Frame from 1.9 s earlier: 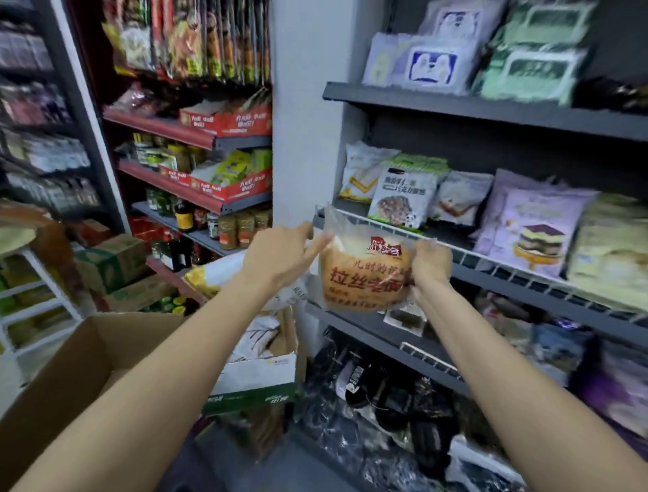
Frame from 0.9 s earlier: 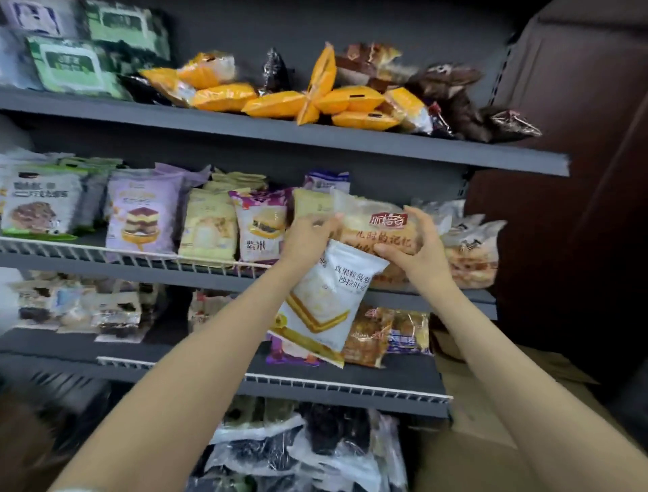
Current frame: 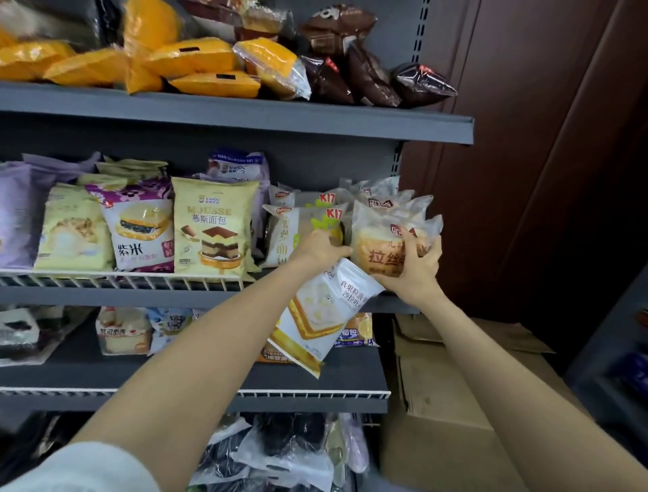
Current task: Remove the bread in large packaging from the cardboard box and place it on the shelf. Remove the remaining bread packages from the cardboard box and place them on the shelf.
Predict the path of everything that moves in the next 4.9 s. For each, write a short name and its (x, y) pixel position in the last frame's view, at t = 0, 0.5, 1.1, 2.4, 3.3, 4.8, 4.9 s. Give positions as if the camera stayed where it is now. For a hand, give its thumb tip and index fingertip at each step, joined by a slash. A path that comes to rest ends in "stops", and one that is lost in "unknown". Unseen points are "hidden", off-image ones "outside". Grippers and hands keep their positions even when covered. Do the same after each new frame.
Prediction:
large clear bag of bread: (388, 246) (374, 234) (331, 249) hidden hidden hidden hidden
white and gold toast packet: (324, 314) (300, 298) (142, 262) (10, 196) (19, 196) hidden hidden
left hand: (353, 249)/(339, 250) (309, 221)/(308, 237) (56, 181)/(66, 201) outside outside outside outside
right hand: (370, 275)/(400, 225) (357, 264)/(373, 214) (110, 223)/(122, 212) outside outside outside outside

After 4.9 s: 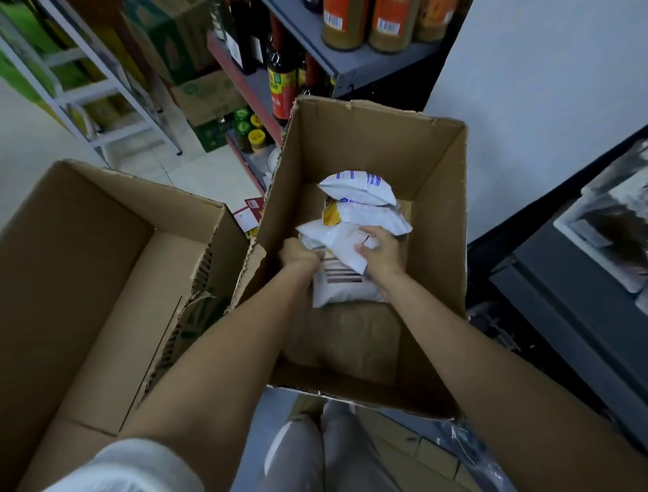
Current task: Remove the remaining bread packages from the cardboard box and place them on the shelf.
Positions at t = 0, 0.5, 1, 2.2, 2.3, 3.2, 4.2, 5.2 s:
yellow Molafei bread packet: (342, 243) (374, 157) hidden hidden hidden hidden hidden hidden
yellow Molafei bread packet: (342, 284) (312, 200) hidden hidden hidden hidden hidden hidden
white and gold toast packet: (370, 216) (370, 216) (370, 216) (370, 216) (370, 216) (370, 216) (370, 216) (356, 236)
left hand: (323, 253)/(307, 251) (295, 99)/(287, 119) unknown
right hand: (359, 244)/(361, 229) (403, 95)/(403, 87) unknown

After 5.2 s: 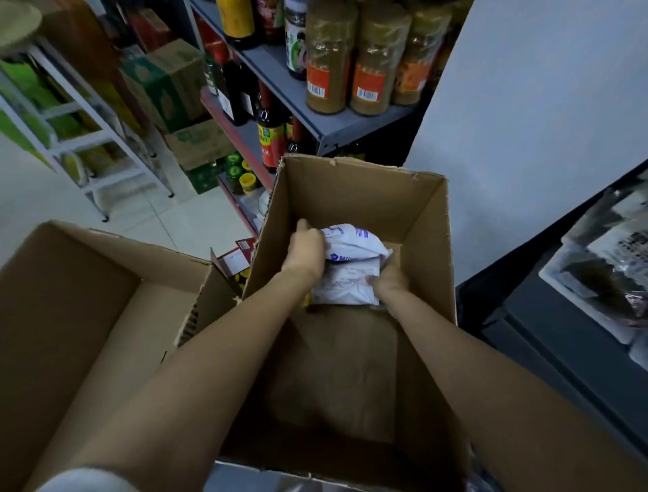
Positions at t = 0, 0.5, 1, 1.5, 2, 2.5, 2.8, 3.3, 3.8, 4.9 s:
white and blue Molafei bread packet: (349, 243) (278, 194) hidden hidden hidden hidden hidden hidden hidden hidden
white and gold toast packet: (346, 284) (391, 220) hidden hidden hidden hidden hidden hidden hidden hidden
left hand: (317, 243)/(319, 243) (249, 67)/(273, 67) unknown
right hand: (369, 275)/(379, 267) (454, 160)/(468, 189) unknown

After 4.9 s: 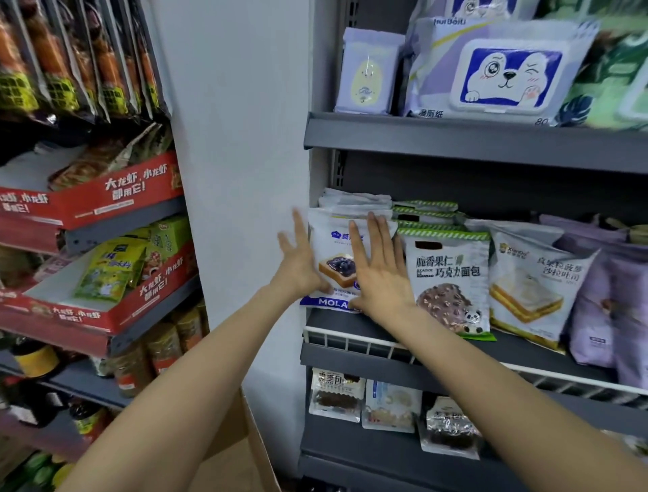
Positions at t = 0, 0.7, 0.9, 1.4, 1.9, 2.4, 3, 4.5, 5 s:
white and blue Molafei bread packet: (339, 262) (344, 269) (344, 267) (352, 268) (350, 268) (342, 269) stops
white and gold toast packet: (535, 289) (535, 289) (535, 289) (535, 289) (535, 289) (535, 289) (534, 290) (505, 270) (510, 273)
green-trimmed chocolate bread packet: (448, 284) (448, 284) (448, 284) (443, 282) (431, 267) (427, 272) (432, 273) stops
left hand: (336, 293)/(295, 209) (344, 280)/(352, 200) (346, 281)/(350, 203) (377, 286)/(392, 216) (364, 302)/(386, 221) (405, 282)/(421, 206) (429, 273)/(433, 207) (498, 219)/(492, 209) (508, 225)/(507, 209)
right hand: (348, 296)/(354, 217) (357, 327)/(361, 247) (352, 317)/(361, 239) (423, 308)/(438, 222) (413, 318)/(424, 249) (420, 294)/(438, 218) (470, 263)/(498, 203) (486, 300)/(509, 230) (516, 269)/(520, 225)

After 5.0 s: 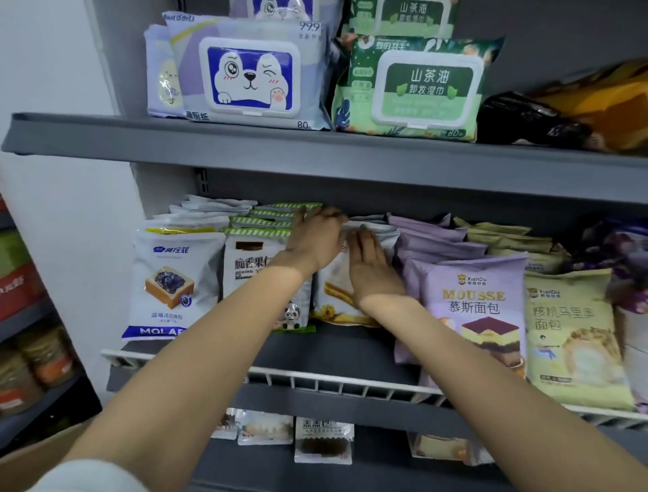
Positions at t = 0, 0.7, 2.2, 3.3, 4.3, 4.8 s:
lilac mousse bread packet: (476, 320) (470, 324) (438, 308) (468, 313) (492, 323) (492, 323)
pale green walnut bread packet: (574, 340) (574, 340) (574, 340) (552, 327) (526, 306) (527, 310)
left hand: (342, 228)/(348, 212) (444, 338)/(419, 267) (425, 242)/(414, 237) (490, 343)/(510, 263) (522, 240)/(518, 221) (507, 245)/(502, 220)
right hand: (349, 271)/(353, 227) (457, 314)/(465, 239) (446, 368)/(462, 277) (542, 379)/(544, 269) (522, 339)/(531, 257) (517, 340)/(535, 252)

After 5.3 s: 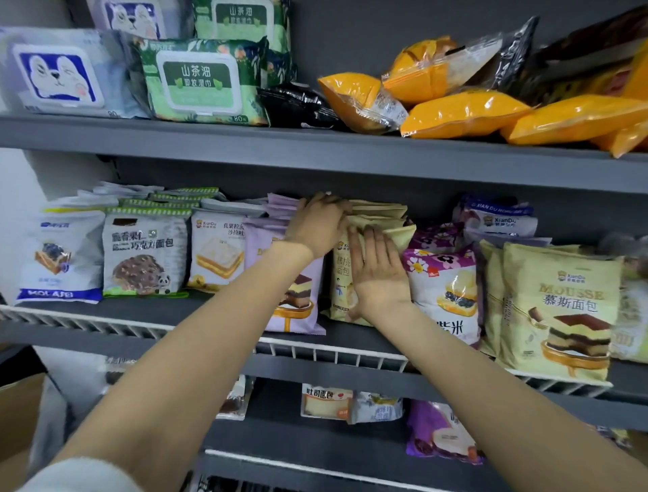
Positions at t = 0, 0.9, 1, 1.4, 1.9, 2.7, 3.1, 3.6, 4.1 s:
purple and white rice bread packet: (446, 294) (434, 288) (433, 283) (438, 288) (435, 289) (447, 293) (443, 277) stops
pale yellow mousse bread packet: (560, 312) (560, 312) (560, 312) (560, 312) (560, 312) (544, 309) (528, 309) (519, 307) (505, 304)
left hand: (343, 213)/(350, 207) (381, 304)/(388, 230) (387, 304)/(392, 227) (417, 312)/(414, 236) (438, 227)/(427, 218) (513, 306)/(509, 230) (520, 347)/(526, 240) (549, 331)/(526, 241) (565, 323)/(537, 239)
right hand: (347, 300)/(356, 223) (409, 316)/(434, 266) (406, 326)/(430, 279) (438, 305)/(446, 220) (418, 306)/(441, 237) (524, 319)/(550, 225) (537, 344)/(562, 236) (534, 329)/(553, 244) (570, 228)/(551, 234)

